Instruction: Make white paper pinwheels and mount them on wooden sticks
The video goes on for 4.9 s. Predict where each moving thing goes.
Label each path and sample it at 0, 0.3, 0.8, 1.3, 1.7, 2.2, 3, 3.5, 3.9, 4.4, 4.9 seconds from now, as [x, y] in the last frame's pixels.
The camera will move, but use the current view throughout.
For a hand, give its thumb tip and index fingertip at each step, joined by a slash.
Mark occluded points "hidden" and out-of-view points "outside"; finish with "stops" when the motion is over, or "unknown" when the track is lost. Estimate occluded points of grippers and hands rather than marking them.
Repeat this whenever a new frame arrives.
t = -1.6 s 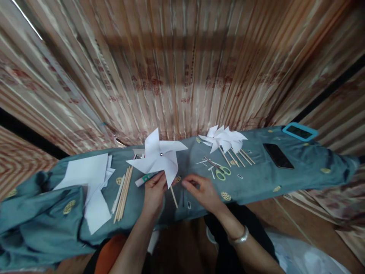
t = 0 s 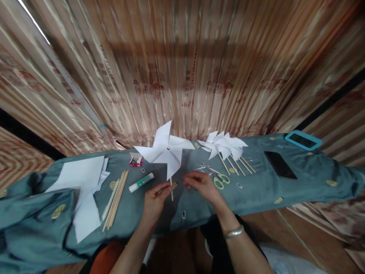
white paper pinwheel on a wooden stick: [169, 149] [181, 154] [182, 153] [179, 152] [180, 152] [182, 153] [188, 159] [184, 156] [183, 156] [181, 154] [181, 154]
left hand: [174, 187]/[172, 185] [176, 191]/[175, 188] [177, 189]/[175, 187] [177, 188]/[175, 186] [178, 188]/[176, 186] [178, 189]/[177, 186] [180, 195]/[180, 192] [179, 193]/[178, 190] stops
right hand: [185, 178]/[184, 179] [207, 159]/[206, 154] [203, 163]/[203, 163] [190, 173]/[193, 175] [185, 177]/[188, 180] [180, 182]/[181, 183] [208, 162]/[206, 160] [203, 164]/[203, 164] [201, 167]/[201, 167] [194, 170]/[194, 173] [186, 175]/[189, 180]

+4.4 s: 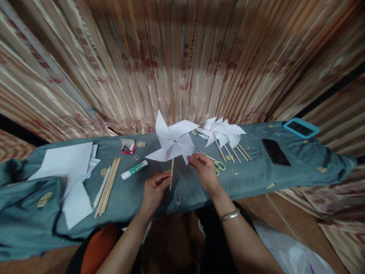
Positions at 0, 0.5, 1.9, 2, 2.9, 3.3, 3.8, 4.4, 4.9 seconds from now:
white paper pinwheel on a wooden stick: [175, 141] [175, 141] [175, 141] [176, 142] [177, 144] [179, 145] [185, 145] [188, 137] [184, 128]
left hand: [173, 178]/[172, 176] [174, 178]/[172, 175] [174, 178]/[171, 176] [174, 179]/[172, 176] [174, 181]/[173, 178] [175, 182]/[174, 180] [179, 182]/[177, 181] [182, 177]/[180, 174] [183, 171]/[179, 168]
right hand: [189, 157]/[189, 161] [181, 162]/[183, 167] [196, 152]/[193, 159] [197, 151]/[194, 158] [199, 150]/[196, 155] [208, 146]/[207, 147] [208, 146]/[204, 144] [218, 129]/[208, 131] [218, 132]/[210, 134]

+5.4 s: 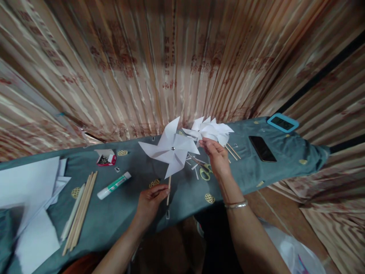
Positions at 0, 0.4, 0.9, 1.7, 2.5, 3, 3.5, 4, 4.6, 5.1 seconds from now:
white paper pinwheel on a wooden stick: [173, 149] [176, 148] [174, 146] [164, 142] [165, 142] [166, 142] [165, 142] [173, 147] [170, 145] [166, 143]
left hand: [171, 190]/[170, 188] [170, 188]/[170, 187] [169, 185]/[169, 185] [163, 181]/[164, 180] [163, 181]/[163, 180] [164, 181]/[165, 180] [162, 182]/[163, 181] [167, 186]/[168, 186] [166, 185]/[166, 184] [163, 182]/[164, 181]
right hand: [206, 141]/[203, 139] [199, 141]/[195, 141] [192, 147]/[193, 149] [179, 155]/[183, 161] [170, 163]/[173, 170] [166, 166]/[167, 172] [182, 155]/[183, 164] [196, 143]/[195, 140] [191, 147]/[191, 148] [185, 152]/[186, 155]

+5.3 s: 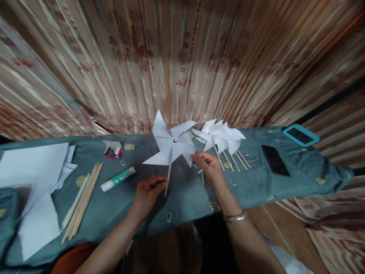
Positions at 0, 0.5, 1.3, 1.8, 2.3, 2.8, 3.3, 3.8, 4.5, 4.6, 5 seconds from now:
right hand: [192, 156]/[194, 161] [183, 161]/[186, 168] [175, 167]/[176, 172] [194, 154]/[194, 165] [204, 147]/[203, 144] [200, 150]/[200, 151] [194, 153]/[194, 156] [189, 157]/[190, 165] [178, 164]/[181, 176] [176, 165]/[179, 176] [173, 167]/[173, 176]

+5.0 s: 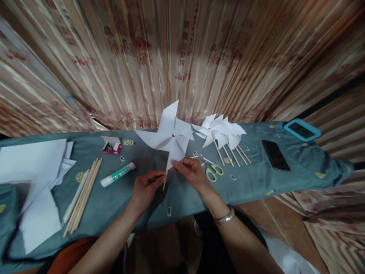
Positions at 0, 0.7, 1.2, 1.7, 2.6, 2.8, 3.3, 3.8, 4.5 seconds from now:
white paper pinwheel on a wooden stick: [173, 136] [171, 136] [182, 141] [188, 147] [181, 140] [180, 139] [175, 136] [176, 136] [185, 142]
left hand: [167, 177]/[167, 175] [166, 177]/[166, 175] [172, 182]/[172, 181] [175, 187]/[174, 186] [171, 182]/[171, 181] [171, 181]/[170, 180] [169, 178]/[169, 177] [170, 179]/[169, 177] [173, 184]/[173, 182]
right hand: [172, 162]/[172, 171] [187, 153]/[186, 165] [210, 137]/[206, 138] [212, 136]/[206, 131] [203, 142]/[201, 145] [206, 140]/[201, 142] [185, 156]/[184, 158] [179, 162]/[178, 165] [204, 142]/[203, 142]

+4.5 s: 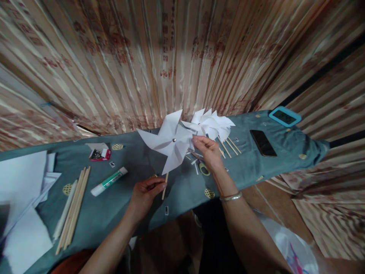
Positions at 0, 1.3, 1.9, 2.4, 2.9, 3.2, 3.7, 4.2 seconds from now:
white paper pinwheel on a wooden stick: [174, 141] [165, 137] [167, 137] [165, 136] [190, 120] [195, 125] [194, 129] [194, 129]
left hand: [167, 184]/[167, 182] [165, 181]/[163, 178] [169, 183]/[165, 179] [169, 186]/[167, 179] [160, 190]/[159, 179] [157, 193]/[157, 182] [158, 194]/[157, 182] [153, 202]/[154, 191]
right hand: [193, 140]/[192, 139] [168, 161]/[172, 166] [162, 168]/[167, 169] [165, 163]/[168, 169] [196, 137]/[198, 140] [200, 142]/[203, 144] [203, 143]/[204, 143] [194, 160]/[195, 160]

